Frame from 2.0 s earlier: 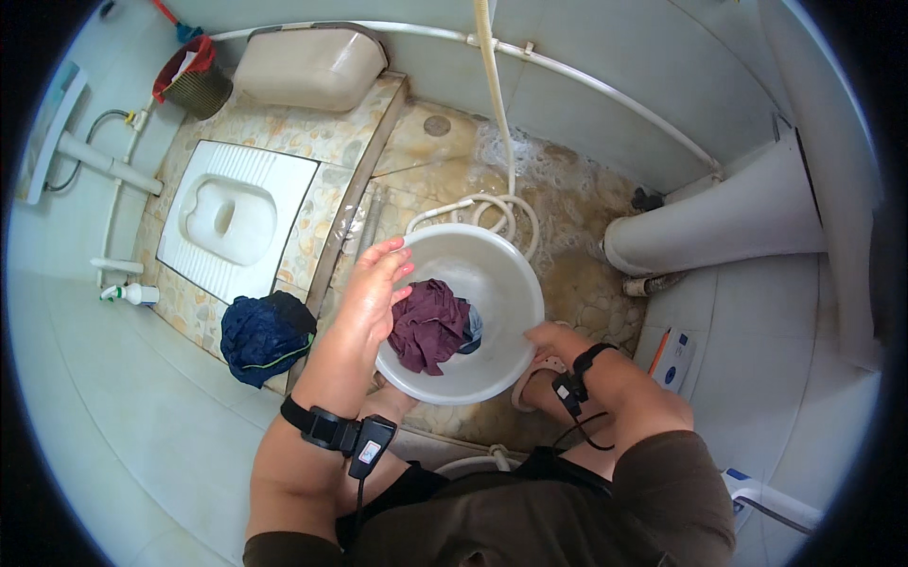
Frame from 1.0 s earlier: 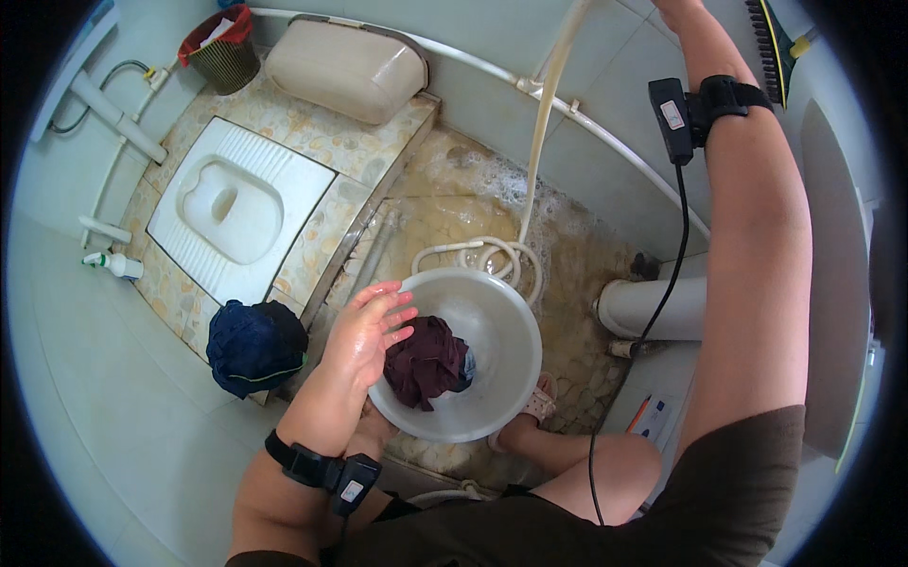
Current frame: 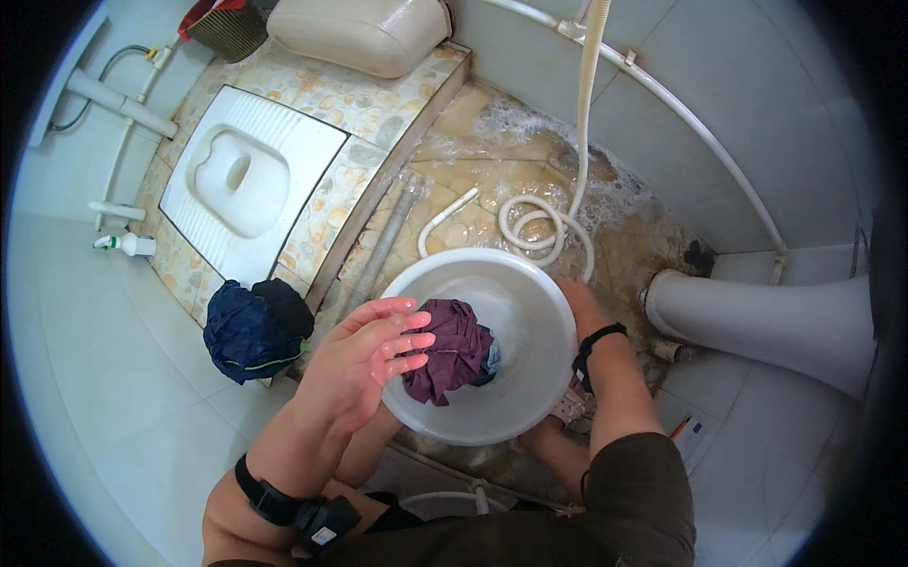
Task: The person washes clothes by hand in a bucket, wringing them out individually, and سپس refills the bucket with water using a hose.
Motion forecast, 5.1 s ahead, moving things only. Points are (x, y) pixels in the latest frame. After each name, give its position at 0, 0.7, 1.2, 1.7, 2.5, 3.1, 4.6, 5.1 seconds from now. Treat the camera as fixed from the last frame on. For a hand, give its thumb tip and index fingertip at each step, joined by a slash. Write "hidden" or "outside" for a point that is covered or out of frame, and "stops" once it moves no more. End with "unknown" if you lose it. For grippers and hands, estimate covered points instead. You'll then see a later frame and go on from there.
white water hose: (567, 224) (549, 321) (551, 333) (581, 336) (577, 368) (601, 355) (601, 378) (604, 376)
navy garment with green trim: (245, 333) (245, 333) (245, 333) (245, 333) (260, 330) (239, 322) (449, 388) (422, 328)
black garment: (288, 303) (288, 303) (288, 303) (288, 303) (288, 303) (288, 303) (314, 325) (485, 371)
left hand: (392, 316)/(402, 306) (479, 309)/(488, 308) (530, 409)/(533, 386) (444, 414)/(440, 393) (259, 360)/(261, 278) (229, 289)/(237, 246) (298, 343)/(310, 300) (371, 326)/(380, 266)
right hand: (550, 294)/(551, 284) (580, 368)/(572, 353) (580, 333)/(546, 330) (566, 368)/(575, 348) (569, 407)/(571, 383) (596, 394)/(595, 371) (594, 407)/(592, 388) (602, 410)/(602, 390)

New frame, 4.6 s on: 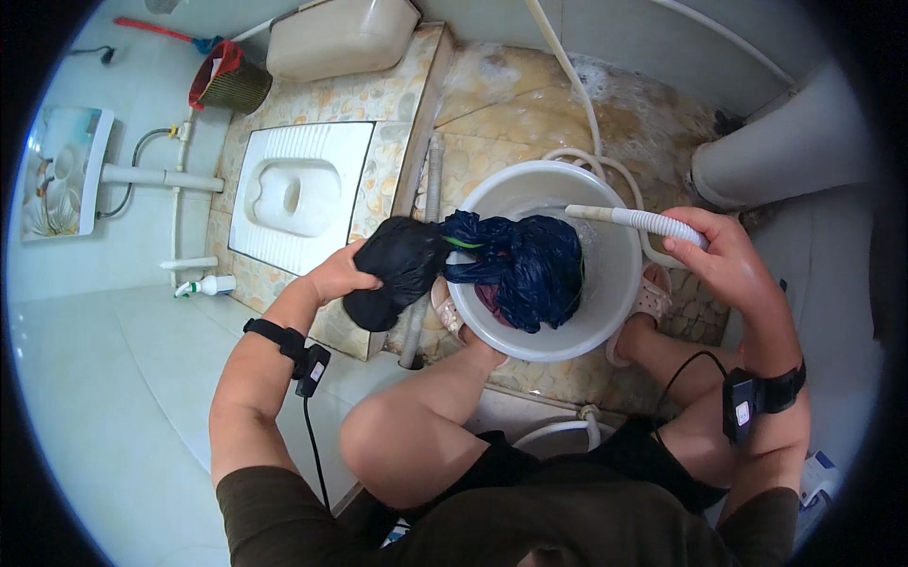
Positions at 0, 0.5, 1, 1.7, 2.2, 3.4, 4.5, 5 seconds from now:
white water hose: (674, 230) (681, 227) (681, 231) (629, 251) (685, 249) (641, 275) (668, 293) (573, 351)
navy garment with green trim: (522, 266) (498, 247) (531, 273) (504, 284) (505, 244) (563, 259) stops
black garment: (394, 268) (611, 287) stops
left hand: (382, 288)/(387, 252) (455, 271)/(448, 215) (547, 278)/(536, 267) (436, 249)/(432, 243) (447, 262)/(443, 260) (429, 261)/(425, 252) (423, 250)/(430, 236) (374, 257)/(379, 234)
right hand: (669, 243)/(662, 228) (678, 243)/(673, 228) (678, 243)/(674, 227) (630, 265)/(630, 243) (689, 258)/(684, 242) (642, 290)/(641, 267) (639, 372)/(640, 362) (590, 365)/(580, 348)

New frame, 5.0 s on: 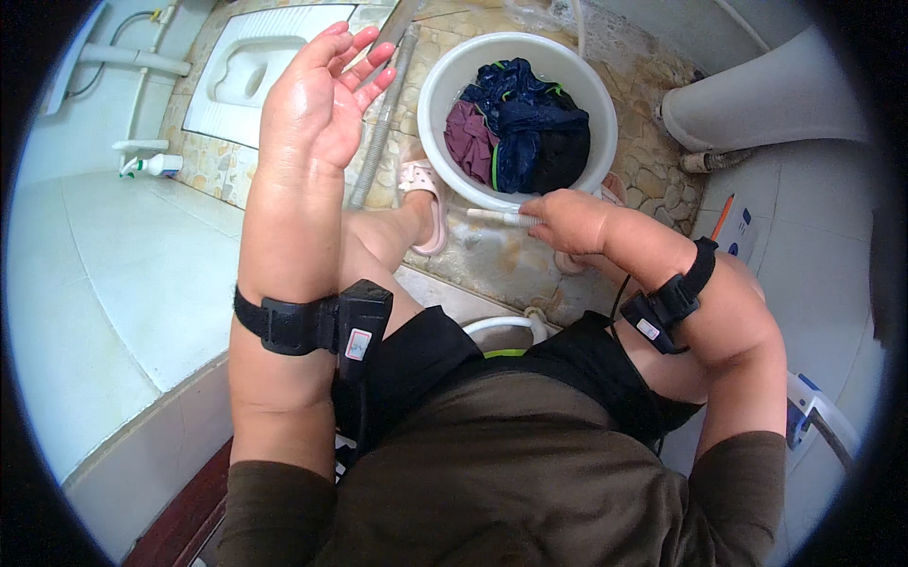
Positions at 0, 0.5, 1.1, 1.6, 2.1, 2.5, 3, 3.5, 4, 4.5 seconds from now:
white water hose: (522, 220) (487, 182) (662, 78) (684, 63) (715, 52) (709, 51) (712, 55) (631, 99) (609, 100) (643, 80)
left hand: (344, 31)/(352, 28) (334, 38)/(334, 36) (343, 47)/(348, 37) (352, 46)/(356, 38) (357, 44)/(363, 38) (358, 47)/(366, 39) (364, 41)/(371, 36) (370, 43)/(376, 35) (401, 37)/(405, 32) (403, 29)/(409, 24)
right hand: (540, 235)/(530, 220) (493, 197)/(491, 185) (669, 80)/(670, 72) (702, 74)/(703, 72) (725, 61)/(726, 59) (722, 61)/(723, 57) (723, 63)/(724, 59) (641, 102)/(640, 93) (618, 107)/(613, 95) (659, 88)/(655, 78)

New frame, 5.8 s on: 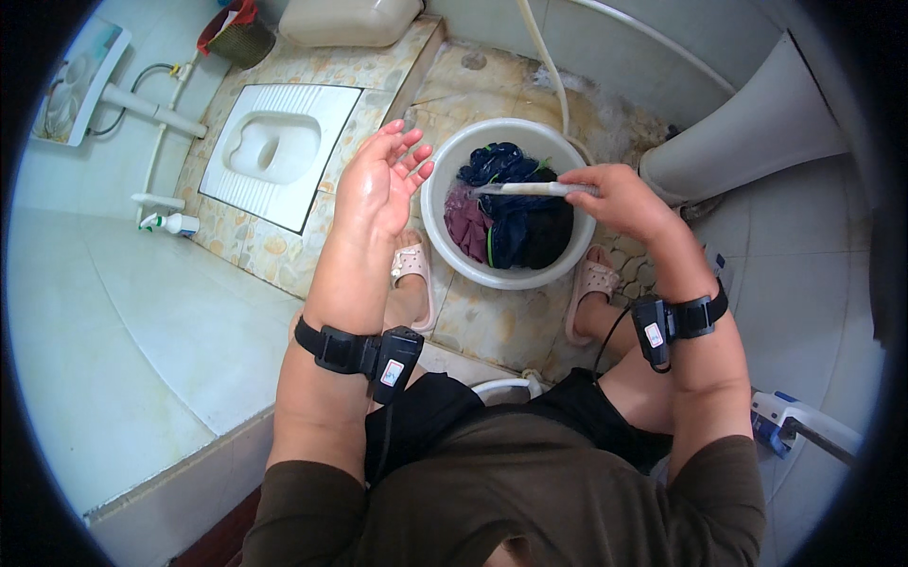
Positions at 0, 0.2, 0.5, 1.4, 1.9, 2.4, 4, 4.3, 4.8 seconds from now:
white water hose: (565, 189) (518, 221) (504, 255) (613, 226) (576, 186) (564, 171) (599, 164) (585, 171) (578, 175)
right hand: (573, 198)/(567, 183) (534, 228)/(526, 213) (523, 260)/(511, 247) (628, 233)/(628, 227) (588, 194)/(585, 182) (580, 180)/(571, 163) (611, 171)/(610, 160) (597, 179)/(592, 165) (592, 184)/(588, 169)

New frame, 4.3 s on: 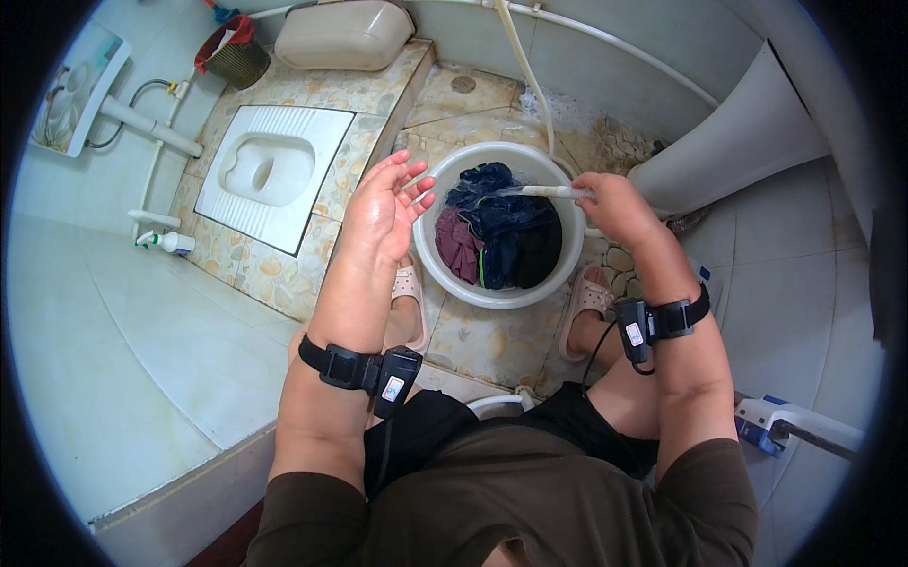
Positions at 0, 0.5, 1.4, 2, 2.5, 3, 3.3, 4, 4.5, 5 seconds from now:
white water hose: (570, 193) (564, 197) (587, 187) (592, 186) (588, 187) (588, 186) (586, 187) (568, 199) (568, 200) (573, 192)
left hand: (403, 164)/(408, 155) (405, 165)/(409, 155) (403, 163)/(409, 156) (404, 164)/(409, 155) (403, 164)/(408, 154) (406, 165)/(410, 155) (406, 165)/(410, 155) (408, 163)/(414, 156) (412, 166)/(417, 158) (561, 232)/(559, 222)
right hand: (582, 200)/(577, 187) (578, 205)/(573, 191) (598, 192)/(597, 180) (604, 192)/(603, 180) (600, 193)/(600, 182) (599, 192)/(599, 182) (598, 193)/(598, 184) (583, 207)/(577, 194) (582, 207)/(578, 195) (587, 198)/(583, 186)

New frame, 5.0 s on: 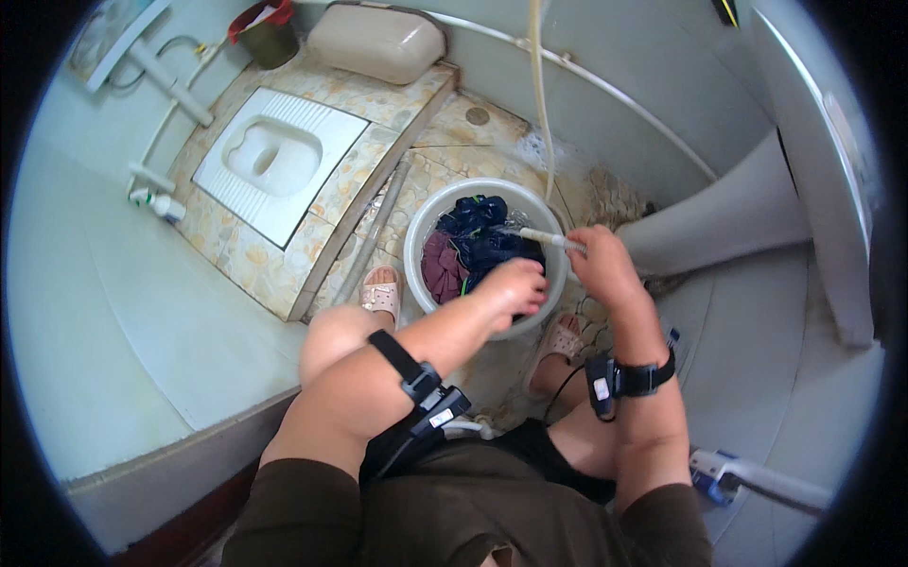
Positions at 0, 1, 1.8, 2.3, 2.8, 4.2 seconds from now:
white water hose: (562, 242) (549, 280) (540, 301) (533, 300) (494, 244) (623, 196)
left hand: (544, 278)/(543, 267) (532, 258)/(550, 277) (519, 282)/(529, 294) (514, 282)/(524, 294) (500, 240)/(517, 254) (451, 203)/(458, 208)
right hand: (575, 250)/(572, 238) (585, 145)/(580, 132) outside outside (510, 225)/(502, 204) (616, 200)/(622, 201)

